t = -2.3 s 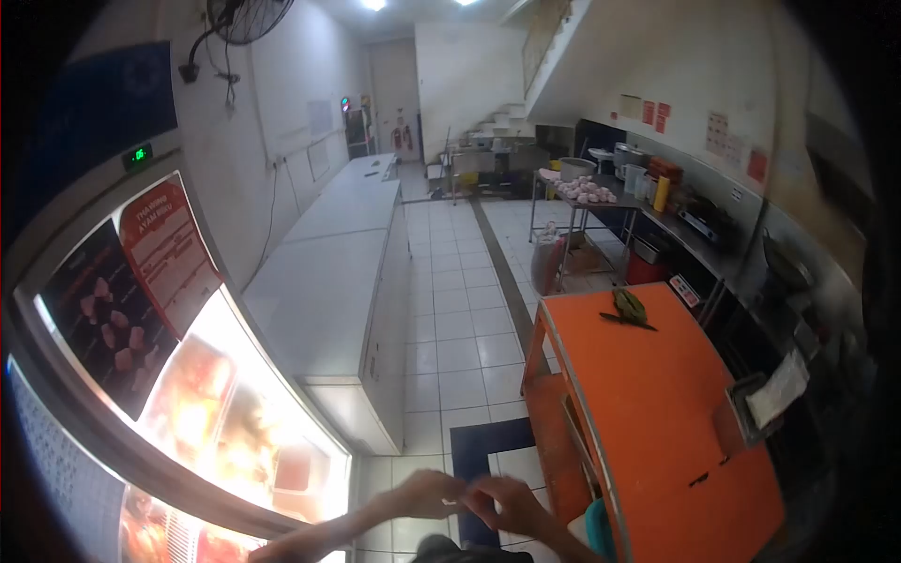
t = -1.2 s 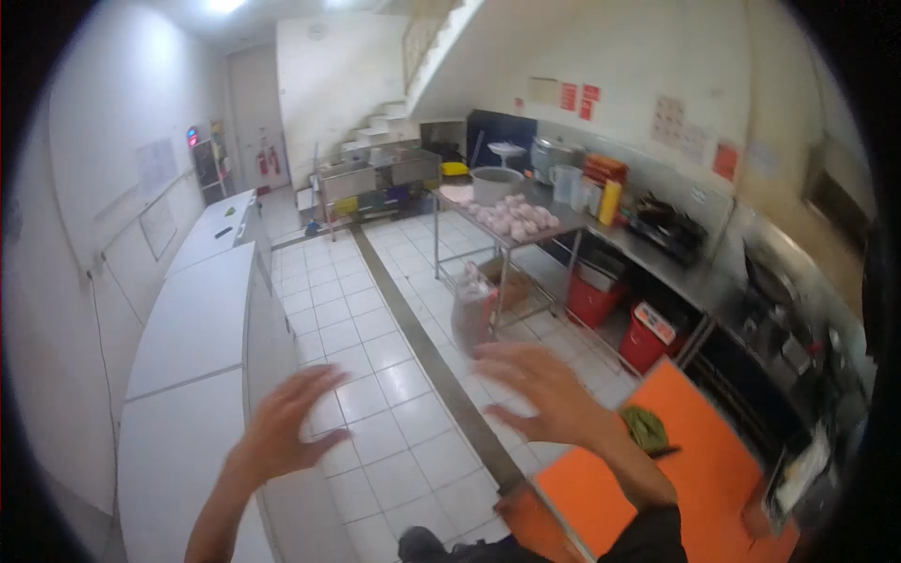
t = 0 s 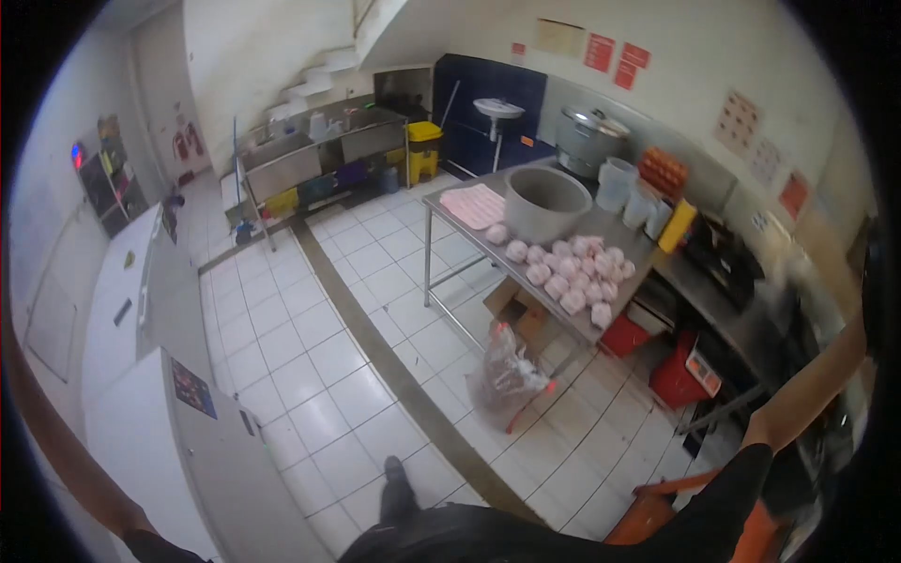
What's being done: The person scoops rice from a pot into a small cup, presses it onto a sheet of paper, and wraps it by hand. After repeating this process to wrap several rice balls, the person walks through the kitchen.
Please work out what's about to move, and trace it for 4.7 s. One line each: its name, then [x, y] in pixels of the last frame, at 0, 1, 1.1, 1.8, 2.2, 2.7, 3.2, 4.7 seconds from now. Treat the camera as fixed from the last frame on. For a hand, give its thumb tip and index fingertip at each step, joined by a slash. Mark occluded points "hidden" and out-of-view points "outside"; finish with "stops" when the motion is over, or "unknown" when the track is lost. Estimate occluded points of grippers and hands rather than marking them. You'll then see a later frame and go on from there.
white plastic rice paddle: hidden [520, 174] [520, 174] [540, 197] [536, 217] stops
small white cup: hidden hidden hidden [545, 207] [540, 240] [540, 242] [519, 163] [479, 204]
molded portion of red rice: hidden hidden hidden [544, 207] [541, 236] [543, 236] [519, 148] hidden

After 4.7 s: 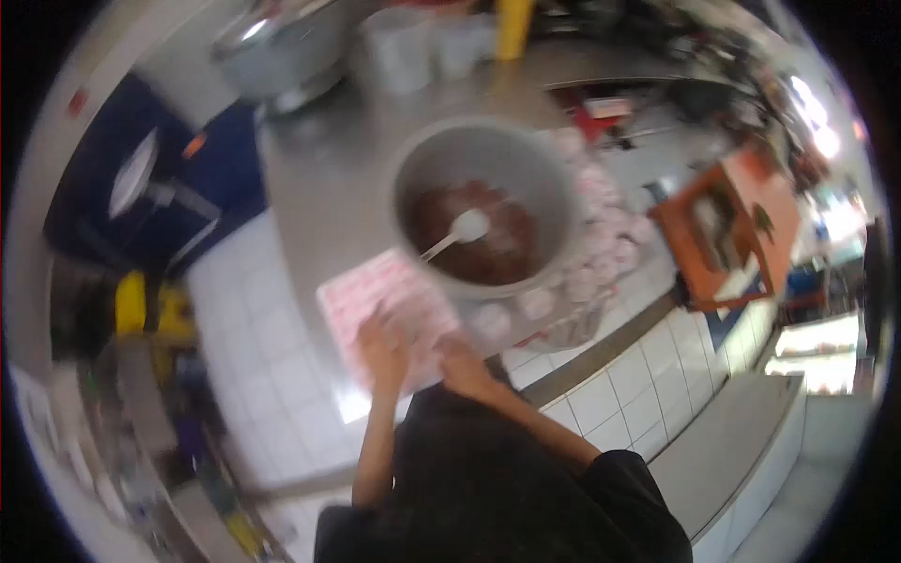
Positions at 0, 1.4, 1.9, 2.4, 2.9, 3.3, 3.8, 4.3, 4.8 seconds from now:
small white cup: [398, 327] [500, 238] [516, 239] stops
pink printed wrapping paper: [387, 312] [387, 312] [384, 319] [389, 324] [401, 339] [390, 332] stops
left hand: [400, 323]/[382, 300] [517, 238]/[496, 199] [412, 382]/[407, 366] [397, 372]/[397, 365] [379, 350]/[369, 356] [340, 356]/[334, 355] [388, 365]/[378, 347] [390, 366]/[383, 358] [394, 383]/[391, 379]
right hand: [443, 366]/[437, 347] [494, 366]/[492, 358] [437, 358]/[425, 346] [429, 347]/[427, 342] [427, 328]/[427, 324] [443, 344]/[453, 328] [435, 342]/[441, 340] [432, 323]/[434, 311] [422, 319]/[416, 298]

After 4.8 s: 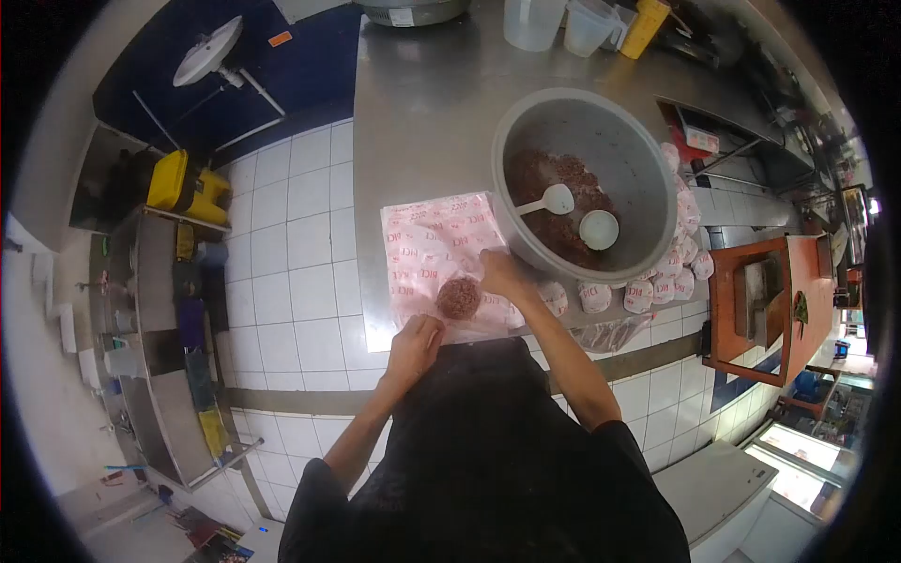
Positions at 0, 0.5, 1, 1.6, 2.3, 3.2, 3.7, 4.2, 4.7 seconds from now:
pink printed wrapping paper: [448, 279] [442, 296] [450, 314] [455, 314] [452, 293] [460, 289] [615, 306] [709, 258] hidden
left hand: [440, 330]/[438, 325] [438, 324]/[438, 318] [437, 314]/[435, 303] [432, 310]/[433, 298] [443, 280]/[453, 264] [445, 286]/[444, 272] [616, 341]/[604, 269] [600, 189]/[595, 185] [555, 193]/[544, 184]
right hand: [482, 274]/[482, 251] [467, 300]/[453, 283] [467, 332]/[467, 319] [482, 324]/[482, 306] [476, 283]/[479, 277] [474, 283]/[474, 278] [638, 302]/[633, 272] [715, 227]/[713, 235] [730, 209]/[727, 208]

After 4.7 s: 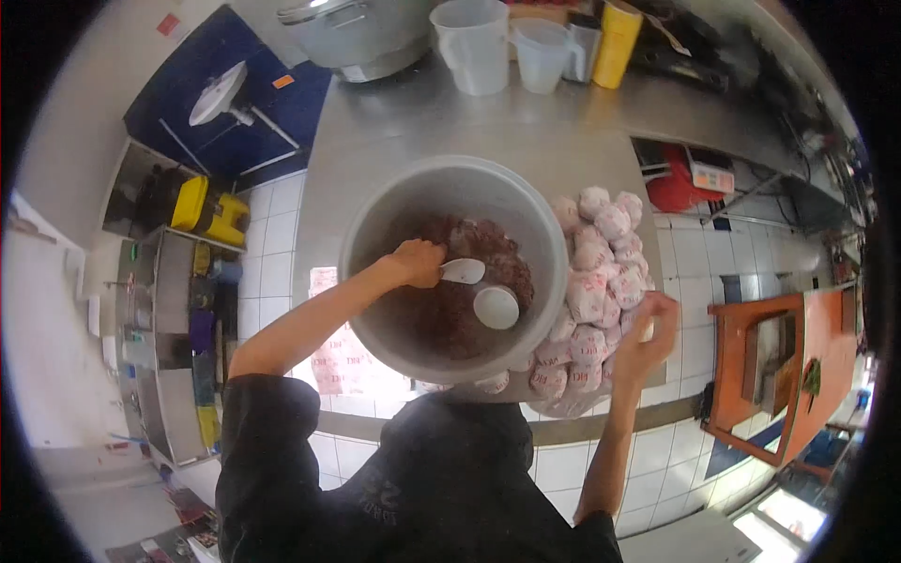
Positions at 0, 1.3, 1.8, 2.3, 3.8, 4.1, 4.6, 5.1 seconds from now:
white plastic rice paddle: [453, 270] [508, 245] [460, 316] [441, 268] [427, 261] [455, 275] [468, 283] [427, 241]
small white cup: [496, 307] [455, 309] [525, 313] [474, 288] [524, 297] [483, 281] [475, 284] [500, 300]
left hand: [439, 270]/[433, 259] [472, 244]/[481, 236] [458, 328]/[465, 323] [421, 302]/[424, 279] [436, 281]/[436, 298] [441, 319]/[451, 278] [428, 283]/[428, 313] [407, 236]/[397, 255]
right hand: [643, 300]/[644, 297] [445, 331]/[471, 275] [508, 312]/[557, 280] [489, 269]/[493, 252] [526, 281]/[545, 262] [502, 262]/[504, 248] [509, 260]/[489, 246] [543, 275]/[512, 266]

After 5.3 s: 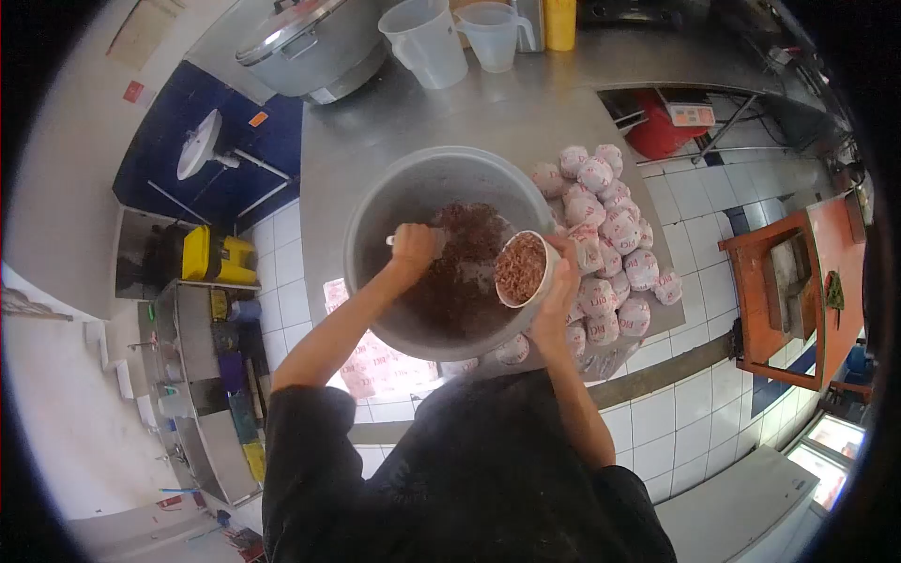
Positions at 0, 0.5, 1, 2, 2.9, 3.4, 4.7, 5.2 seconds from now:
white plastic rice paddle: [431, 241] [485, 283] [482, 228] [468, 243] [455, 258] [449, 242] hidden [468, 261]
small white cup: [525, 269] [533, 271] [554, 266] [491, 243] [493, 254] [475, 256] [481, 231] [348, 340]
molded portion of red rice: [521, 269] [530, 266] [532, 264] [469, 235] [485, 256] [464, 262] [464, 248] [333, 341]
left hand: [427, 239]/[421, 242] [481, 277]/[467, 278] [483, 237]/[478, 239] [439, 301]/[436, 254] [412, 253]/[415, 280] [414, 242]/[419, 264] [423, 282]/[429, 251] [313, 356]/[305, 340]
right hand: [562, 253]/[535, 242] [573, 263]/[554, 239] [568, 260]/[549, 237] [495, 213]/[480, 218] [491, 216]/[469, 220] [485, 219]/[473, 229] [508, 246]/[482, 218] [388, 397]/[385, 385]

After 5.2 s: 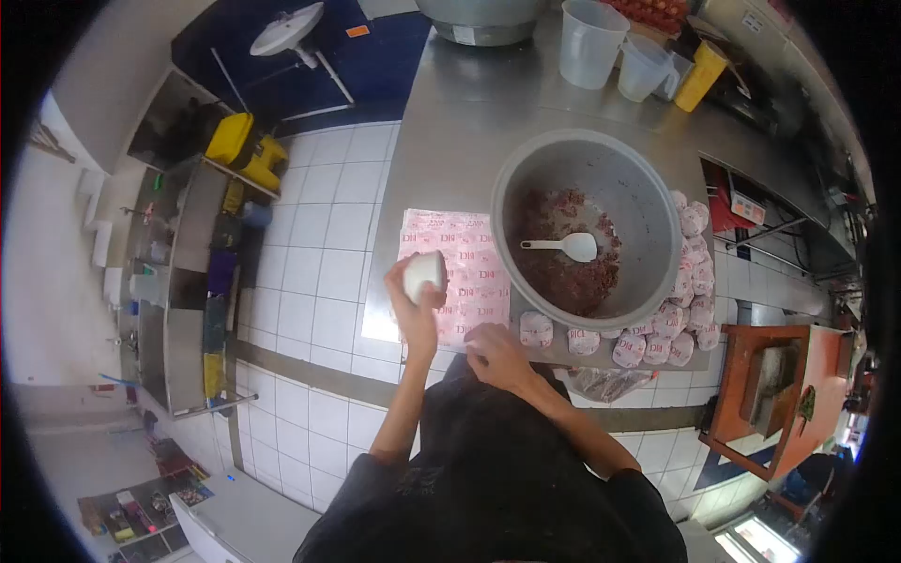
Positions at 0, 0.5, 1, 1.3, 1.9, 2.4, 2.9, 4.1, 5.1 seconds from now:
small white cup: [424, 277] [462, 295] [459, 291] [453, 287] [553, 231] [599, 221] stops
pink printed wrapping paper: [458, 274] [458, 274] [458, 274] [458, 274] [458, 274] [452, 274] [447, 280] [436, 283] [446, 307]
molded portion of red rice: [438, 270] hidden hidden hidden [454, 299] [454, 299] [454, 299] [445, 304] hidden
left hand: [429, 277]/[414, 257] [471, 278]/[472, 273] [469, 308]/[477, 280] [466, 316]/[470, 282] [568, 282]/[575, 235] [437, 337]/[437, 326] [435, 338]/[439, 332] [432, 325]/[432, 316] [425, 294]/[426, 282]
right hand: [473, 350]/[475, 337] [461, 349]/[466, 320] [474, 352]/[471, 326] [474, 356]/[468, 337] [470, 345]/[474, 332] [482, 330]/[484, 321] [473, 331]/[489, 334] [456, 274]/[453, 270] [465, 304]/[468, 299]

